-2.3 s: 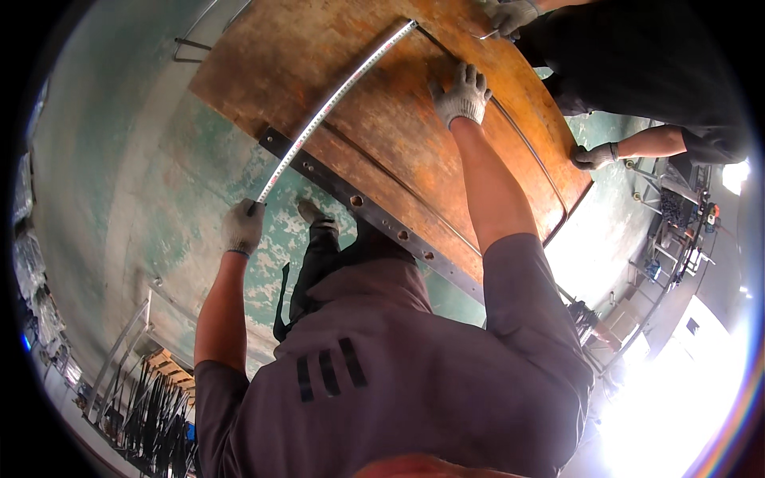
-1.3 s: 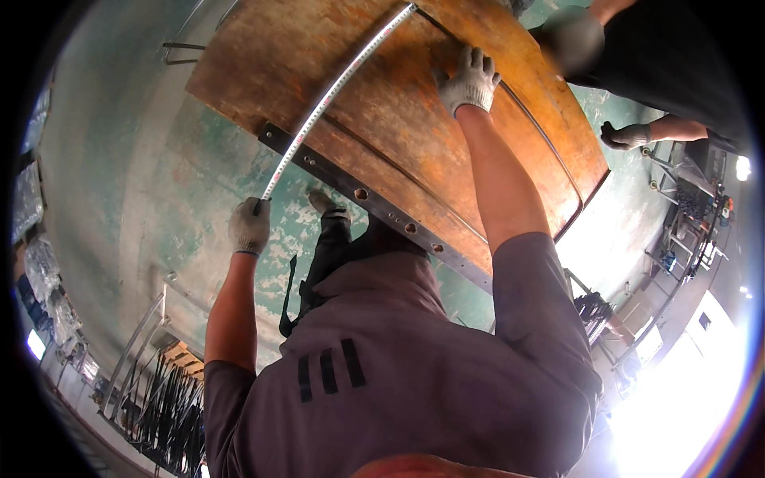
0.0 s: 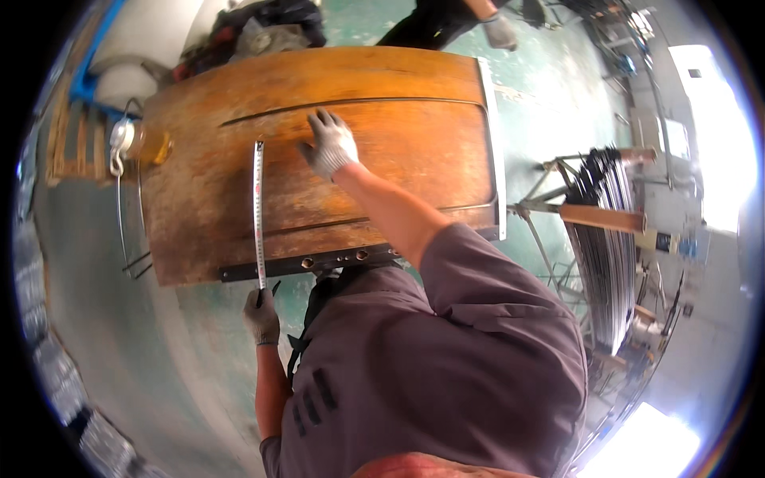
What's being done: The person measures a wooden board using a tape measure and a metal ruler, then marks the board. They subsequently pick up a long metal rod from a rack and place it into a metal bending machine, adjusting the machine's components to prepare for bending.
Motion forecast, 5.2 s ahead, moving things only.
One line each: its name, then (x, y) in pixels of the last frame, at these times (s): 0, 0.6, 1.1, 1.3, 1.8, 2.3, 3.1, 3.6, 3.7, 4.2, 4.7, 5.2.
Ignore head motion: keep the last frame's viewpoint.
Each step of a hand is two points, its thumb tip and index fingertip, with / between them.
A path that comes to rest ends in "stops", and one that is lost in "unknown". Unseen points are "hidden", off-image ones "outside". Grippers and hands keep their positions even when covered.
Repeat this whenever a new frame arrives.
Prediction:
tape measure: (261, 298) (288, 275) (318, 280) (342, 274) (411, 216) (420, 211) (391, 205) (429, 189) (441, 194) (436, 217) stops
left hand: (266, 290)/(267, 295) (293, 265)/(287, 268) (320, 272)/(311, 269) (347, 265)/(335, 262) (408, 207)/(394, 201) (417, 207)/(405, 193) (391, 202)/(379, 192) (423, 183)/(419, 171) (434, 187)/(431, 175) (464, 228)/(464, 221) (467, 237)/(466, 232) (479, 268)/(477, 264)
right hand: (309, 144)/(321, 114) (429, 240)/(460, 227) (425, 240)/(451, 227) (429, 262)/(440, 248) (461, 328)/(462, 326) (439, 335)/(435, 338) (458, 325)/(453, 326) (467, 328)/(462, 328) (469, 329)/(464, 329) (462, 331)/(456, 332) (460, 338)/(456, 337) (491, 335)/(485, 333)

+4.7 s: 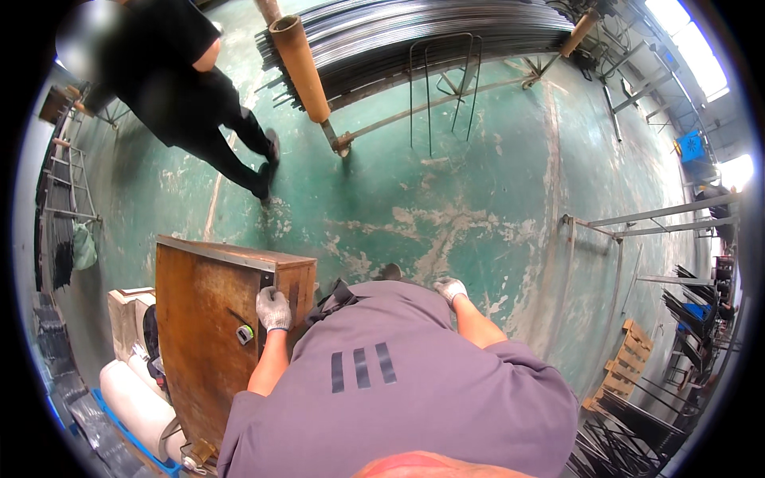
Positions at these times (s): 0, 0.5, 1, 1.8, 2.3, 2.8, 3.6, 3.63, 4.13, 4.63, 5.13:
U-shaped bent metal rods: (445, 39) (445, 39) (445, 39) (443, 37) (443, 45) (479, 42) (571, 66) (575, 66) (630, 70) (654, 92) (672, 65)
left hand: (278, 293)/(276, 290) (321, 277)/(321, 274) (343, 201)/(344, 202) (339, 148)/(339, 152) (399, 104)/(396, 108) (426, 83)/(423, 85) (520, 74)/(522, 73) (524, 75)/(526, 74) (566, 94)/(566, 93) (604, 68)/(604, 67) (637, 74)/(636, 73)
right hand: (434, 284)/(438, 281) (439, 249)/(442, 250) (432, 128)/(435, 130) (422, 46)/(435, 60) (415, 50)/(417, 59) (451, 48)/(454, 50) (551, 61)/(550, 61) (557, 61)/(556, 61) (636, 61)/(633, 55) (669, 146)/(669, 137) (653, 120)/(659, 134)

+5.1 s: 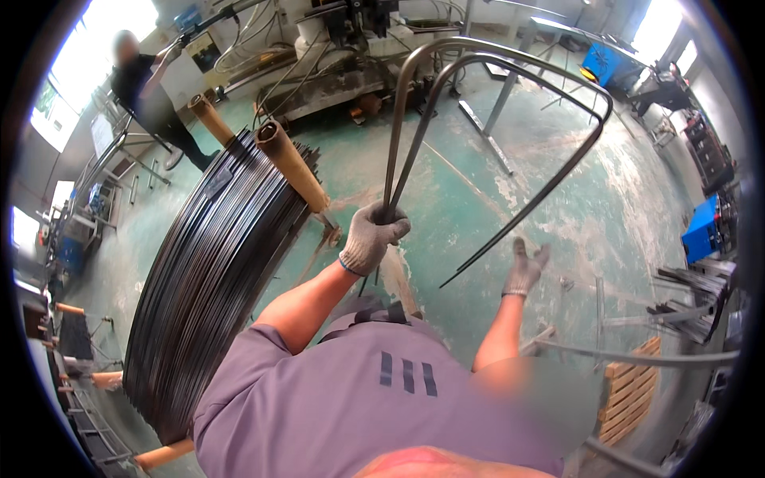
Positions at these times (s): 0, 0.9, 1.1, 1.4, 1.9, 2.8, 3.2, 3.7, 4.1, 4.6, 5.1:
U-shaped bent metal rods: (514, 60) outside outside (523, 7) (537, 8) (594, 82) stops
left hand: (406, 228)/(403, 225) (438, 66)/(436, 67) (467, 54)/(465, 54) (467, 36)/(465, 36) (476, 35)/(472, 33) (461, 103)/(457, 107) (444, 115)/(439, 123) (405, 152)/(403, 159) (384, 144)/(382, 150) (345, 125)/(344, 133) (325, 133)/(324, 143)
right hand: (518, 240)/(546, 244) (530, 91)/(525, 106) (549, 80)/(545, 91) (552, 43)/(549, 47) (563, 31)/(559, 36) (572, 97)/(581, 105) (489, 113)/(490, 116) (458, 118)/(460, 121) (433, 112)/(439, 117) (368, 94)/(371, 98) (396, 116)/(401, 119)

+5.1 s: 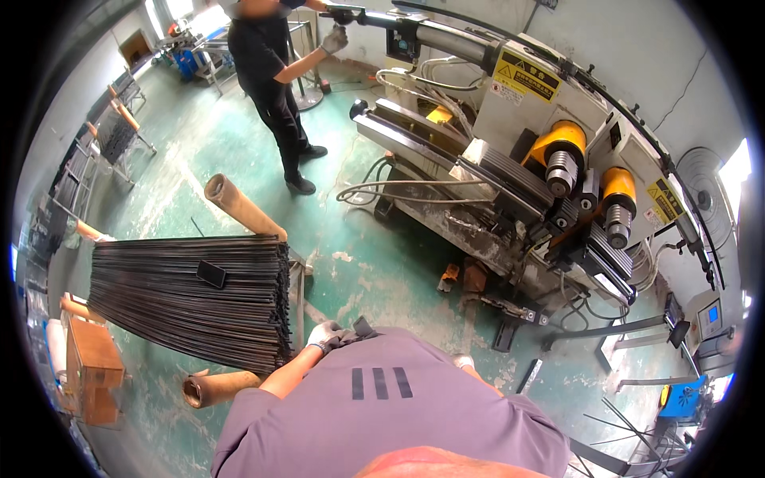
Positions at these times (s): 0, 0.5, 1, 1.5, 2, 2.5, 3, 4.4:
left hand: (346, 332)/(339, 333) (347, 329)/(339, 329) (343, 334)/(337, 334) (331, 325)/(326, 324) (271, 315)/(273, 316) (253, 312)/(248, 323) (264, 317)/(263, 319) (267, 342)/(268, 341)
right hand: (444, 361)/(449, 363) (447, 332)/(446, 333) (438, 347)/(442, 350) (442, 342)/(445, 347) (455, 338)/(459, 339) (452, 335)/(459, 333) (447, 335)/(454, 333) (274, 322)/(279, 318)

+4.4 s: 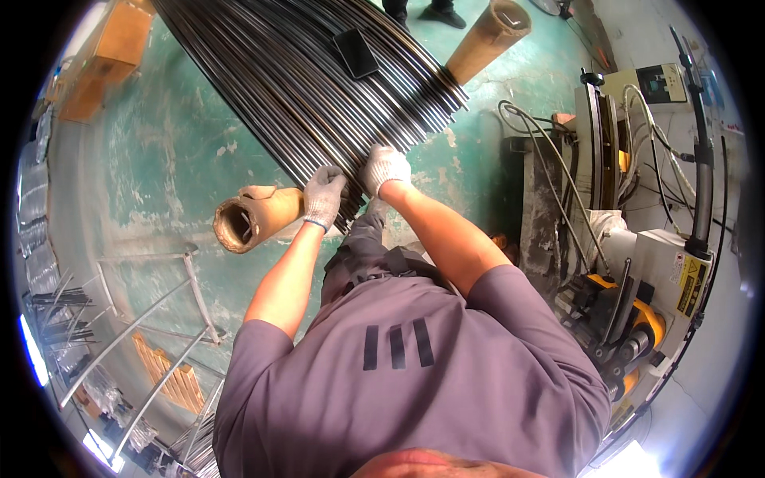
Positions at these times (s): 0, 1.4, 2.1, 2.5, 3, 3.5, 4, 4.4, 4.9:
long straight metal rods: (293, 102) (539, 340) (605, 389) (628, 378) (661, 343) (643, 325) (635, 329) (628, 327) (626, 328)
left hand: (343, 177)/(344, 174) (464, 223)/(469, 227) (577, 284)/(577, 281) (611, 290)/(611, 288) (640, 246)/(640, 248) (636, 238)/(634, 240) (640, 213)/(638, 217) (629, 213)/(625, 217) (628, 215)/(624, 219)
right hand: (370, 164)/(376, 163) (540, 339)/(529, 336) (562, 389)/(564, 384) (577, 375)/(578, 368) (584, 374)/(584, 367) (581, 374)/(579, 363) (596, 365)/(594, 359) (601, 358)/(598, 352) (595, 363)/(592, 356)

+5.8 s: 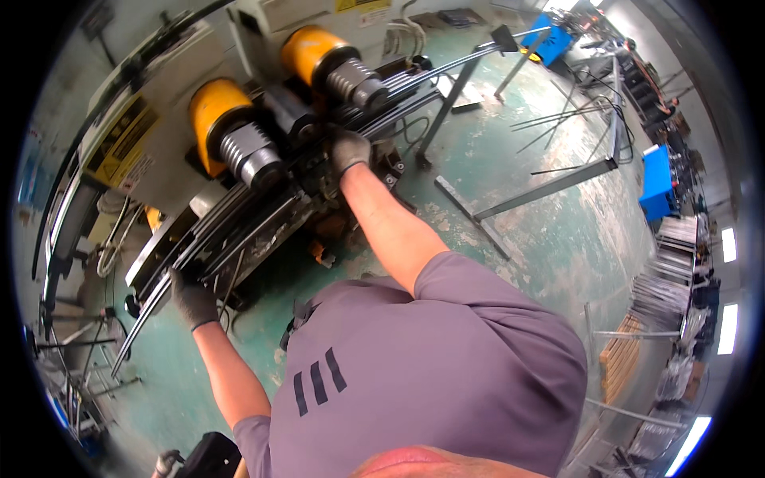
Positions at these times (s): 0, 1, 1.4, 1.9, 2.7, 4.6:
long straight metal rods: (269, 191) (250, 206) stops
left hand: (169, 267)/(186, 253) (243, 331)/(248, 318) (272, 361)/(280, 351) (295, 345)/(298, 341) (294, 349)/(297, 348) (158, 319)/(165, 311)
right hand: (328, 123)/(326, 132) (337, 112)/(327, 129) (328, 140)/(332, 143) (401, 233)/(409, 241) (402, 269)/(408, 269) (388, 212)/(392, 210)

